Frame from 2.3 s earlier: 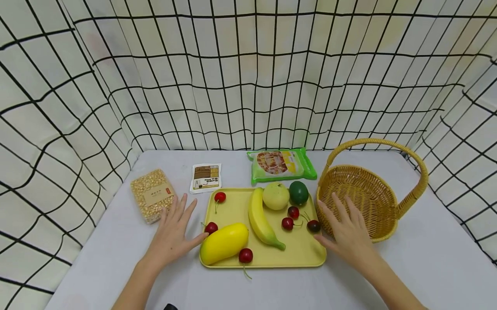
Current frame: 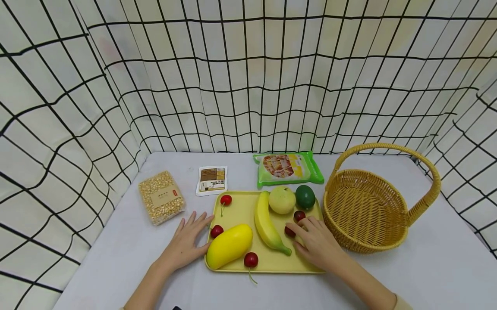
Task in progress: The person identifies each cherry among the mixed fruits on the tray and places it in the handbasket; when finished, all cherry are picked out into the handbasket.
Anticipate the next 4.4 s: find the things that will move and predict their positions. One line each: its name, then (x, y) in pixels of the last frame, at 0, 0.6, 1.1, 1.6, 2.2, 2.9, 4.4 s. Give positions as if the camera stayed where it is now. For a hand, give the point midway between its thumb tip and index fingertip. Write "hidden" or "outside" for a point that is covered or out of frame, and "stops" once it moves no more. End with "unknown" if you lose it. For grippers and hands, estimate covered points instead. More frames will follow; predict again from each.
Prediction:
red cherry: (290, 231) (296, 234) (301, 228) (314, 216) (329, 206) (336, 203) (334, 212)
right hand: (281, 232) (282, 233) (288, 227) (302, 217) (316, 206) (322, 204) (319, 211)

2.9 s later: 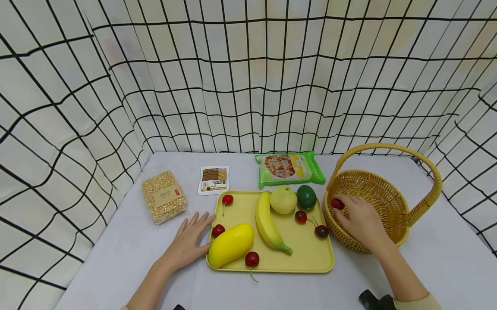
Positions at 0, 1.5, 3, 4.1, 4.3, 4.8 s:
red cherry: (337, 203) (335, 212) hidden (335, 214) stops
right hand: (324, 204) (320, 211) (308, 206) (273, 232) (267, 237) (255, 251)

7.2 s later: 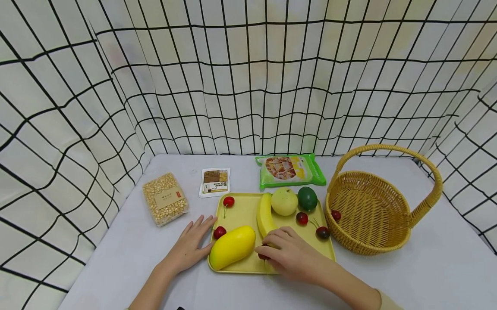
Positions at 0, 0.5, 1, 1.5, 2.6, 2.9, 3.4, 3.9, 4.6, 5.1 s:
red cherry: (263, 255) (278, 240) (291, 232) (310, 222) (340, 214) (344, 213) (347, 215) (345, 218) (343, 221) (341, 224)
right hand: (252, 255) (264, 244) (277, 234) (297, 224) (326, 213) (330, 212) (333, 214) (331, 217) (330, 220) (330, 223)

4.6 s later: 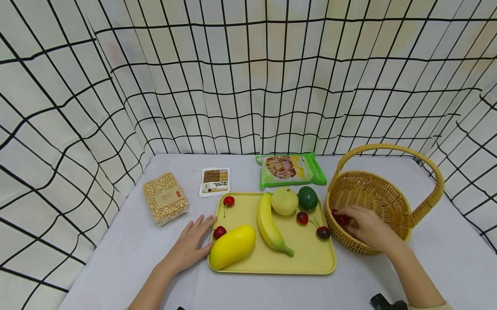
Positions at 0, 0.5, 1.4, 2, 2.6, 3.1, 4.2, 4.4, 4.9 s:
right hand: (330, 220) (330, 222) (325, 215) (307, 217) (293, 228) (289, 231) (288, 225) stops

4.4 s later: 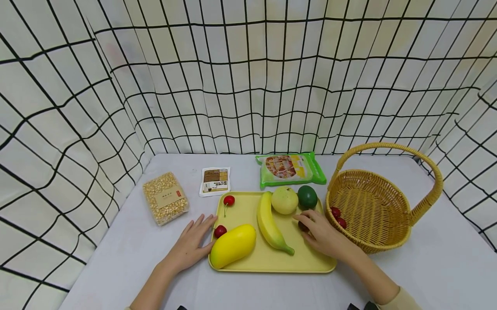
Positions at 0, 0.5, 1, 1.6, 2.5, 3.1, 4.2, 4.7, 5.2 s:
red cherry: (304, 226) (305, 226) (305, 227) (302, 226) (291, 237) (294, 237) (296, 234) (306, 227) (320, 218)
right hand: (288, 224) (289, 225) (289, 226) (287, 226) (289, 228) (283, 234) (282, 234) (292, 228) (306, 219)

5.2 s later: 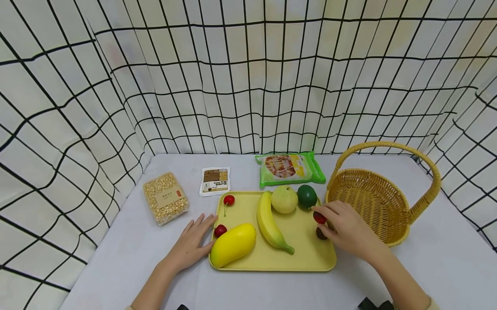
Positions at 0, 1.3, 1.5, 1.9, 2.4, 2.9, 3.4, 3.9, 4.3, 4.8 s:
red cherry: (320, 217) (337, 199) (338, 199) (335, 202) (336, 204) (334, 206) (334, 206) (334, 206) (334, 206) hidden
right hand: (306, 218) (325, 199) (325, 198) (322, 200) (323, 199) (323, 201) (325, 198) (320, 200) (316, 202) (309, 211)

